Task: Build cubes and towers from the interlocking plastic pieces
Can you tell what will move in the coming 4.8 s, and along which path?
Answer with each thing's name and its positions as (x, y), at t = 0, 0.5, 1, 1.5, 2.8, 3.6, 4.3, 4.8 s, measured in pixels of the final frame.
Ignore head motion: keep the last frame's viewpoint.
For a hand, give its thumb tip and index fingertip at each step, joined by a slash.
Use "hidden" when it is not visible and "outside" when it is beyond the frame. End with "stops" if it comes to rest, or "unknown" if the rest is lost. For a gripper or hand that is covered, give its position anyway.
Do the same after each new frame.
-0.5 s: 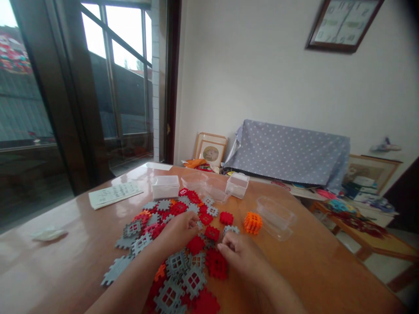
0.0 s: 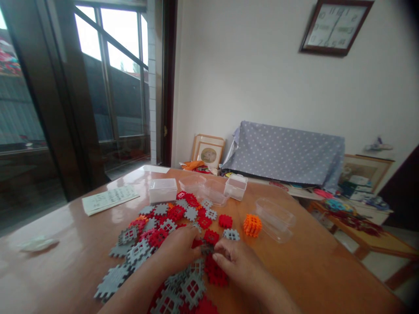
solid red square piece: (197, 242) (203, 228) (211, 235) (211, 234) (224, 220) stops
stack of red window pieces: (215, 270) (215, 270) (215, 270) (215, 270) (215, 270) (215, 270) (209, 264) (209, 258)
left hand: (197, 249)/(197, 247) (199, 223)/(199, 229) (208, 232)/(205, 235) (209, 232)/(205, 235) (200, 221)/(199, 226) (198, 226)/(198, 225) (204, 236)/(204, 237) (190, 224)/(191, 223)
right hand: (217, 258)/(217, 260) (217, 249)/(216, 230) (218, 247)/(218, 225) (217, 248)/(217, 224) (228, 227)/(230, 218) (230, 255)/(233, 259) (213, 283)/(216, 266) (211, 270)/(213, 255)

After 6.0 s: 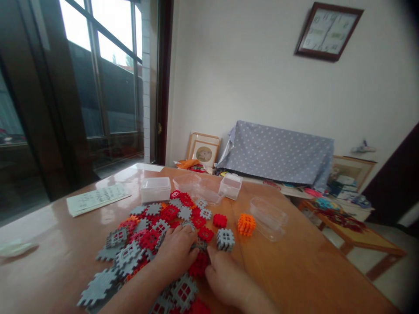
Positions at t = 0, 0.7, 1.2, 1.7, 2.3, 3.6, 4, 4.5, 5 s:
grey window piece: hidden hidden hidden (194, 230) (200, 230) (201, 232) (206, 240) (230, 227) (225, 235)
left hand: (195, 249)/(195, 248) (194, 249)/(195, 249) (197, 248)/(196, 244) (194, 234)/(188, 243) (196, 229)/(193, 239) (199, 235)/(197, 238) (203, 240)/(199, 241) (202, 233)/(201, 237) (203, 237)/(202, 239)
right hand: (212, 270)/(206, 263) (207, 250)/(203, 250) (208, 247)/(205, 238) (204, 250)/(200, 235) (206, 236)/(202, 248) (206, 238)/(204, 241) (206, 256)/(207, 227) (233, 238)/(233, 218) (230, 245)/(227, 223)

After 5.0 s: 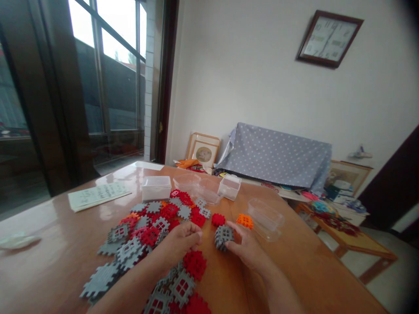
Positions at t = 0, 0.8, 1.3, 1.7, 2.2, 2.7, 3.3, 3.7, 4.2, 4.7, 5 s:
left hand: (203, 234)/(202, 237) (207, 234)/(207, 233) (206, 222)/(212, 229) (210, 223)/(218, 232) (213, 224)/(218, 232) (192, 210)/(205, 215) (212, 226)/(218, 225) (216, 229)/(222, 227) (211, 224)/(217, 227) stops
right hand: (228, 243)/(226, 222) (228, 245)/(225, 224) (233, 232)/(231, 224) (231, 232)/(227, 238) (227, 242)/(226, 240) (238, 228)/(234, 228) (230, 241)/(232, 238) (230, 243)/(229, 239) stops

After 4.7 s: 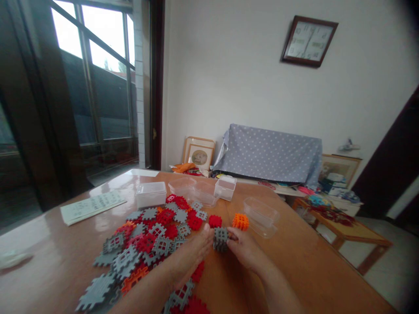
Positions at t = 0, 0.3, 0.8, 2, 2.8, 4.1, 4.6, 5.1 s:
light grey window piece: hidden hidden hidden (181, 245) (182, 245) (191, 224) (202, 234) (220, 225)
stack of red window pieces: (197, 272) (197, 272) (197, 272) (191, 263) stops
left hand: (206, 227)/(214, 230) (206, 226)/(214, 230) (189, 216)/(200, 219) (176, 257)/(182, 246) (176, 253)/(182, 245) (187, 221)/(187, 228) (196, 228)/(197, 235) (196, 227)/(198, 232)
right hand: (227, 244)/(224, 239) (228, 244)/(223, 241) (233, 227)/(229, 223) (196, 279)/(193, 268) (196, 275)/(197, 264) (198, 264)/(197, 257) (209, 245)/(211, 221) (223, 233)/(226, 218)

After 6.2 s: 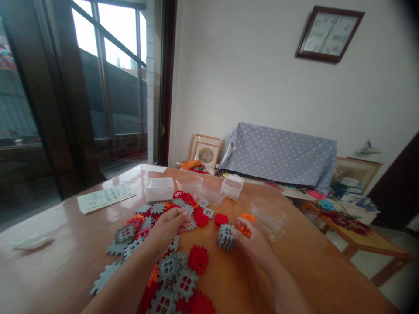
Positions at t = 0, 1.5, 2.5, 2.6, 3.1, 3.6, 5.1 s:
grey window piece: (190, 223) (214, 220) (218, 224) (224, 220) (229, 228) stops
left hand: (190, 212)/(189, 218) (208, 226)/(207, 230) (209, 225)/(211, 232) (208, 224)/(212, 230) (210, 224)/(220, 227) (213, 225)/(224, 227) unknown
right hand: (235, 230)/(238, 219) (223, 227)/(217, 225) (222, 237)/(225, 218) (228, 232)/(231, 216) (235, 235)/(235, 221) (236, 239)/(236, 221) unknown

